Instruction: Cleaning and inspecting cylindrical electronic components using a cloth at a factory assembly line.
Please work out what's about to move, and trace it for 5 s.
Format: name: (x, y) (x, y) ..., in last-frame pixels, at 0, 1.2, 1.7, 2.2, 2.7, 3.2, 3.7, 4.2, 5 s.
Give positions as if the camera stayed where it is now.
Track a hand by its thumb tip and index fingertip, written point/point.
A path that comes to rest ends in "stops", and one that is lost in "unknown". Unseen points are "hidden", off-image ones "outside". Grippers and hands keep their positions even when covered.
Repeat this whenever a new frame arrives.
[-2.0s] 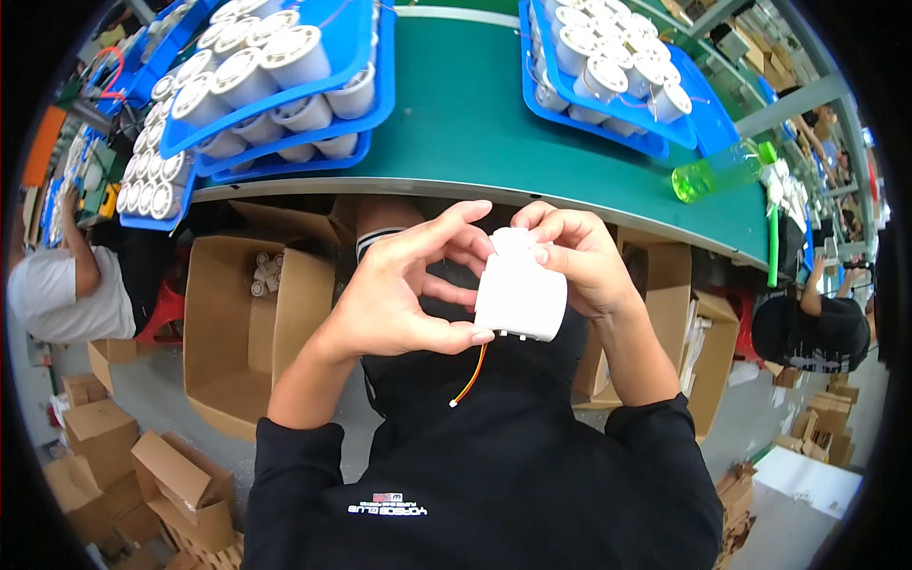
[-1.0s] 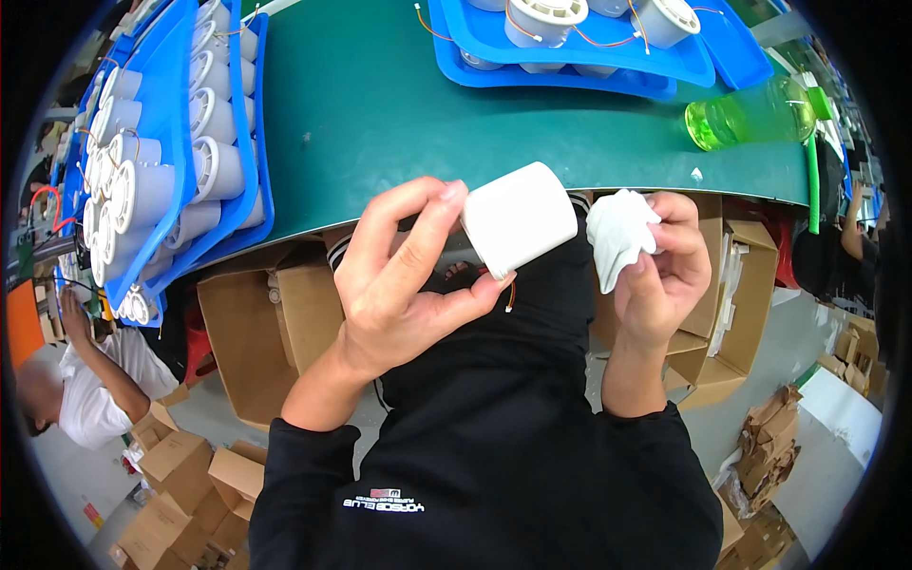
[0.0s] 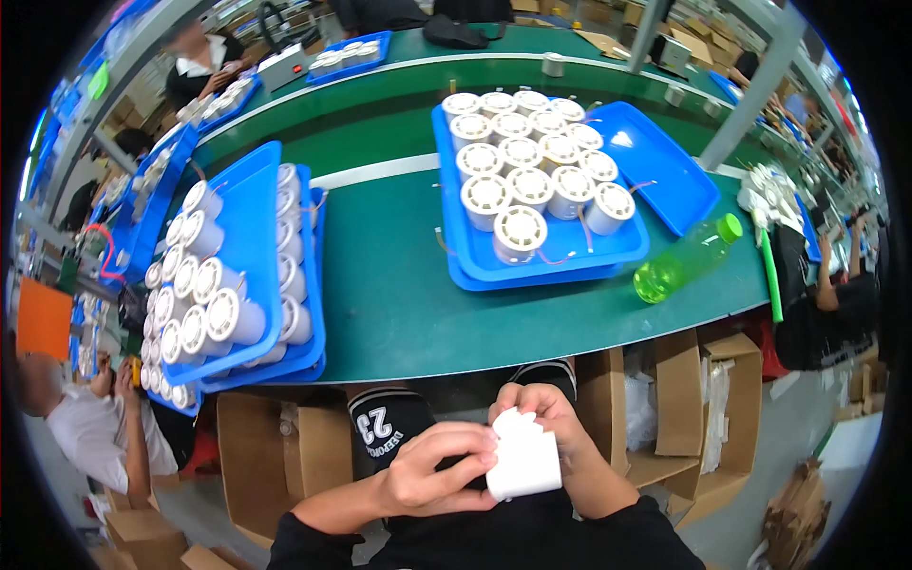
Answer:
white cleaning cloth: (517, 429) (617, 377) (607, 386) (615, 390) (609, 396) (607, 395) (605, 393) (602, 394) (526, 401)
white cylindrical component with wire: (523, 465) (490, 370) (515, 383) (523, 381) (511, 352) (499, 329) (511, 343) (526, 409) (520, 439)
left hand: (499, 484)/(498, 454) (488, 405)/(464, 358) (504, 414)/(485, 362) (483, 411)/(493, 408) (484, 387)/(480, 344) (492, 373)/(467, 306) (483, 376)/(472, 336) (496, 440)/(496, 443) (488, 451)/(498, 461)
right hand: (534, 430)/(526, 419) (630, 378)/(622, 348) (615, 383)/(614, 359) (628, 398)/(629, 381) (623, 402)/(623, 393) (621, 401)/(622, 390) (619, 399)/(621, 391) (612, 399)/(616, 390) (535, 414)/(539, 404)

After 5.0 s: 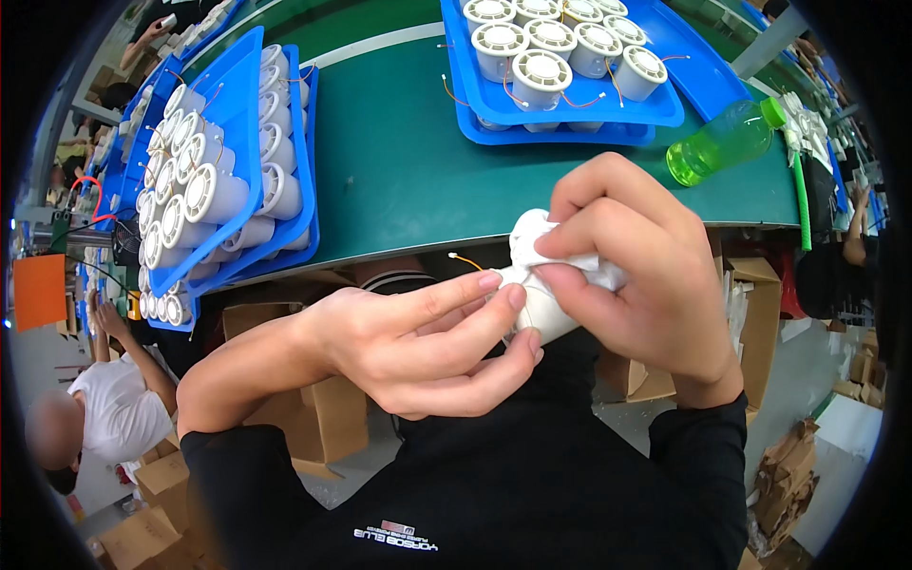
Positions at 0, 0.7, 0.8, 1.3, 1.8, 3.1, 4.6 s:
white cleaning cloth: (549, 245) (609, 240) (610, 236) (616, 257) (626, 263) (717, 205) (653, 264)
white cylindrical component with wire: (542, 304) (550, 309) (543, 292) (377, 115) (419, 109) (692, 88) (566, 80)
left hand: (502, 321)/(515, 331) (496, 324)/(516, 342) (481, 310)/(500, 320) (328, 167)/(403, 125) (362, 144)/(456, 123) (629, 71)/(675, 109) (402, 36)/(371, 7)
right hand: (560, 267)/(567, 246) (606, 245)/(617, 232) (608, 241)/(619, 229) (615, 262)/(623, 247) (624, 266)/(631, 252) (709, 222)/(734, 214) (657, 268)/(664, 253)

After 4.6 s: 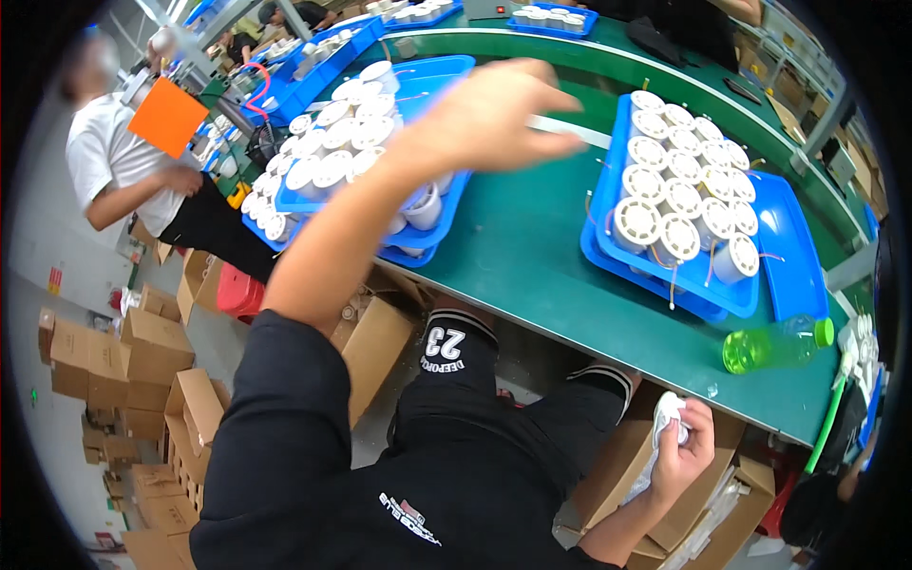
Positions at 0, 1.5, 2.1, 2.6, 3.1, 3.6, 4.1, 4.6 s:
white cleaning cloth: (667, 419) (612, 271) (581, 332) (636, 279) (651, 296) (666, 341) (618, 343) (608, 290)
white cylindrical component with wire: hidden (508, 155) (544, 387) (566, 286) (576, 280) (577, 286) (582, 297) (584, 318)
left hand: (571, 147)/(559, 107) (462, 178)/(495, 107) (502, 415)/(556, 332) (551, 314)/(563, 272) (531, 280)/(569, 280) (520, 280)/(572, 293) (525, 290)/(577, 304) (555, 340)/(565, 306)
right hand: (668, 424)/(680, 415) (608, 300)/(625, 292) (574, 356)/(582, 353) (606, 310)/(619, 318) (653, 320)/(666, 316) (663, 362)/(702, 353) (613, 372)/(630, 366) (610, 321)/(607, 302)

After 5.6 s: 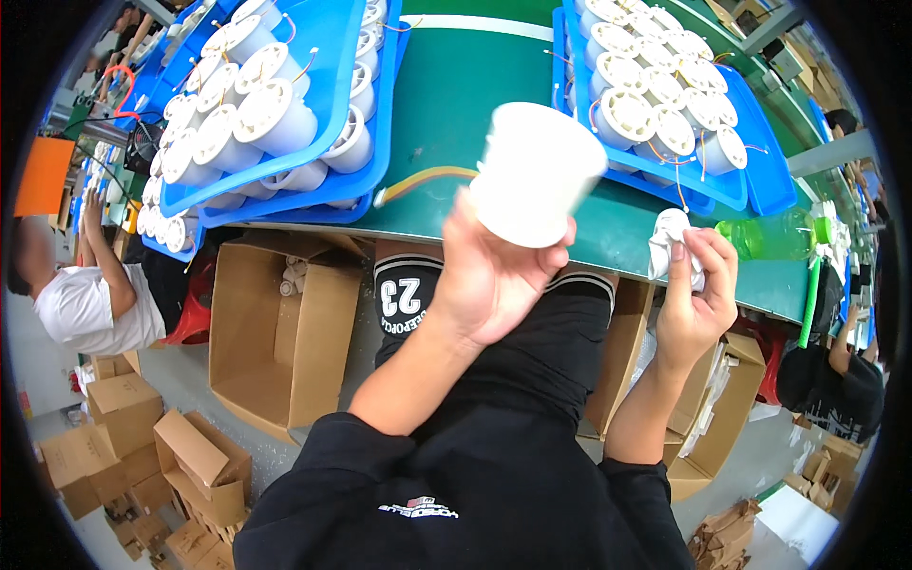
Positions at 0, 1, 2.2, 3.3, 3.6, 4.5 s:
white cleaning cloth: (670, 245) (680, 263) (601, 317) (616, 273) (611, 328) (614, 337)
white cylindrical component with wire: (536, 174) (634, 266) (700, 152) stops
white cylindrical component with wire: (272, 71) (272, 71) hidden (606, 251) (600, 314) (588, 372)
left hand: (494, 204)/(554, 167) (598, 323)/(611, 325) outside (585, 283)/(607, 215) (577, 331)/(610, 275) (553, 379)/(593, 342)
right hand: (678, 247)/(687, 235) (687, 266)/(693, 256) (608, 316)/(613, 308) (605, 296)/(611, 286) (612, 335)/(619, 302) (628, 334)/(588, 317)

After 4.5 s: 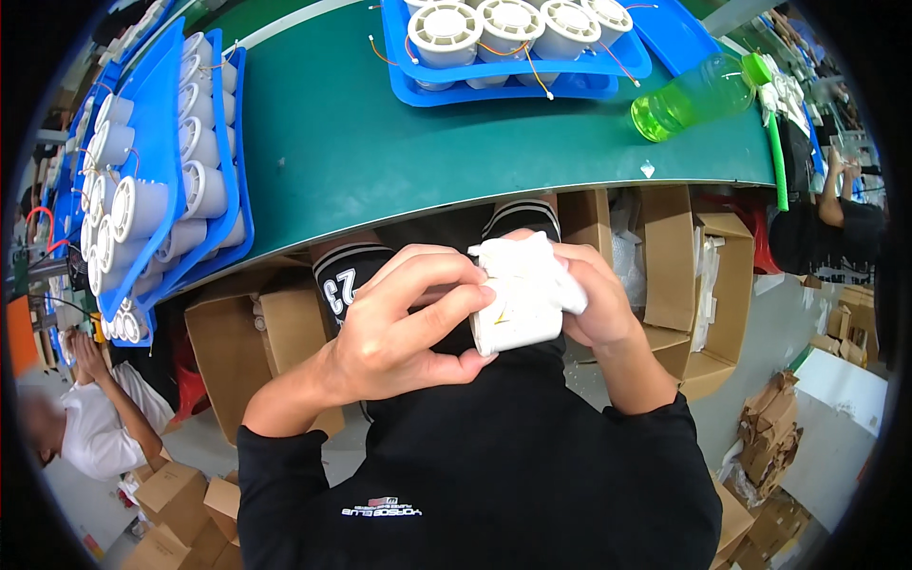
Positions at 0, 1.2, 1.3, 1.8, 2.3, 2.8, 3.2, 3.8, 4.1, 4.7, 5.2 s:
white cleaning cloth: (530, 271) (565, 200) (575, 207) (576, 214) (576, 216) (574, 223) (567, 230) (568, 237) (566, 239) (578, 247) (570, 141)
white cylindrical component with wire: (516, 316) (436, 229) (426, 218) (424, 192) (428, 185) (437, 182) (414, 179) (429, 176) (461, 177) (468, 168) (474, 191)
left hand: (474, 337)/(488, 290) (433, 277)/(402, 205) (423, 267)/(400, 198) (367, 220)/(414, 183) (356, 207)/(415, 175) (364, 202)/(447, 186) (355, 194)/(458, 193) (368, 191)/(471, 191) (385, 199)/(435, 163) (389, 182)/(492, 187) (403, 207)/(462, 186)
right hand: (545, 262)/(494, 258) (589, 206)/(580, 200) (602, 220)/(584, 198) (603, 228)/(585, 211) (604, 233)/(586, 217) (600, 233)/(581, 216) (594, 234)/(577, 229) (591, 240)/(583, 242) (579, 249)/(584, 249) (589, 255)/(613, 241) (575, 149)/(593, 136)

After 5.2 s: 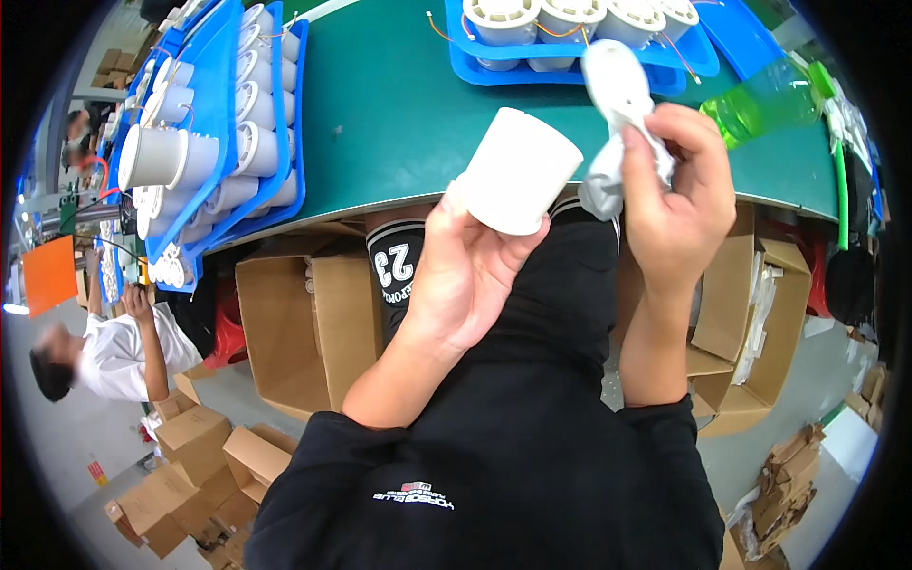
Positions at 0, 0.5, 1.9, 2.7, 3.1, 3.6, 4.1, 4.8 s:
white cleaning cloth: (624, 128) (633, 164) (613, 224) (619, 244) (624, 247) (593, 253) (382, 91) (425, 14)
white cylindrical component with wire: (520, 171) (518, 165) (693, 22) (668, 31) (688, 27) stops
left hand: (444, 179)/(511, 167) (505, 220)/(471, 146) (641, 34)/(691, 4) (673, 44)/(671, 7) (625, 30)/outside (578, 251)/(583, 220) (373, 48)/(387, 44) outside
right hand: (630, 138)/(649, 124) (651, 173)/(671, 159) (623, 229)/(638, 217) (624, 247)/(638, 234) (634, 250)/(649, 237) (605, 260)/(620, 242) (786, 166)/(789, 163) (780, 108)/(778, 115)

